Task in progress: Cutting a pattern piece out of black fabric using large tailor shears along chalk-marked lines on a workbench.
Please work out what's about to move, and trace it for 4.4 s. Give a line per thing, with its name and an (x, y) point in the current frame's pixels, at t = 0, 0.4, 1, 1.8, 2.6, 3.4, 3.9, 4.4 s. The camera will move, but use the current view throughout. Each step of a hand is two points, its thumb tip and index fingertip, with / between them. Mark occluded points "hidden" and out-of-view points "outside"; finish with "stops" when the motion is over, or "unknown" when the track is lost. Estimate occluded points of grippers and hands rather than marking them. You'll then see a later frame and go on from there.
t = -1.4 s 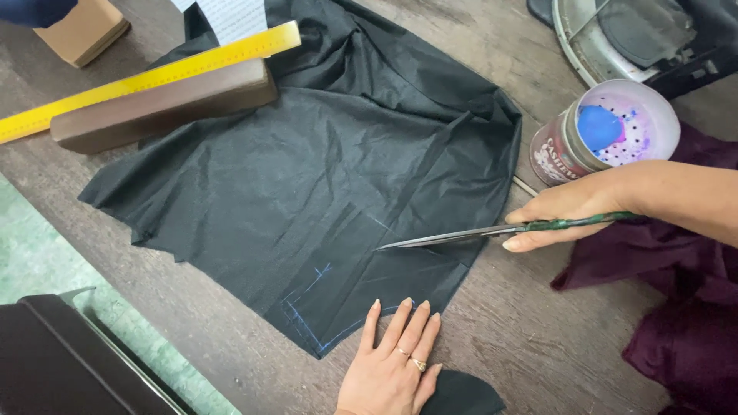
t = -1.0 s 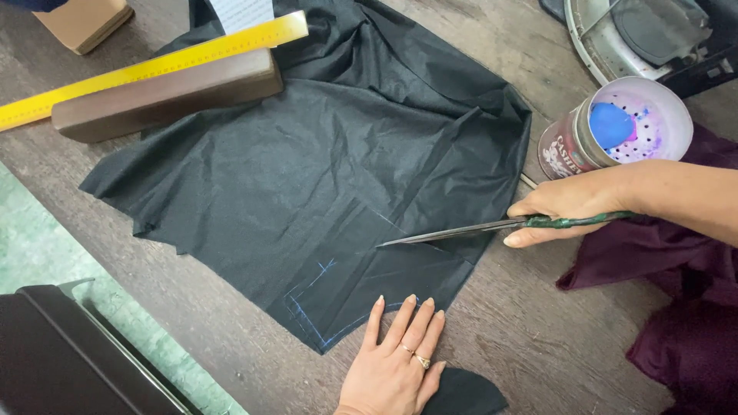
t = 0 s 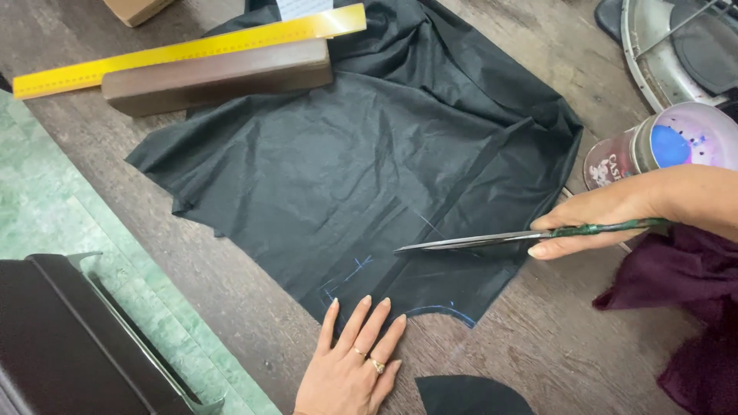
large tailor shears with green handles: (533, 235) (536, 233) (528, 230) (512, 231) (505, 234) (481, 247) (516, 246) (546, 267)
left hand: (401, 364)/(408, 315) (402, 365)/(407, 316) (401, 365)/(405, 318) (401, 365)/(404, 318) (399, 364)/(402, 319) (399, 365)/(402, 320) (400, 368)/(402, 320) (327, 342)/(342, 308)
right hand: (534, 256)/(573, 245) (538, 255)/(574, 246) (530, 252)/(562, 248) (512, 255)/(554, 242) (505, 258)/(546, 248) (478, 268)/(520, 260) (516, 269)/(554, 263) (542, 294)/(573, 307)

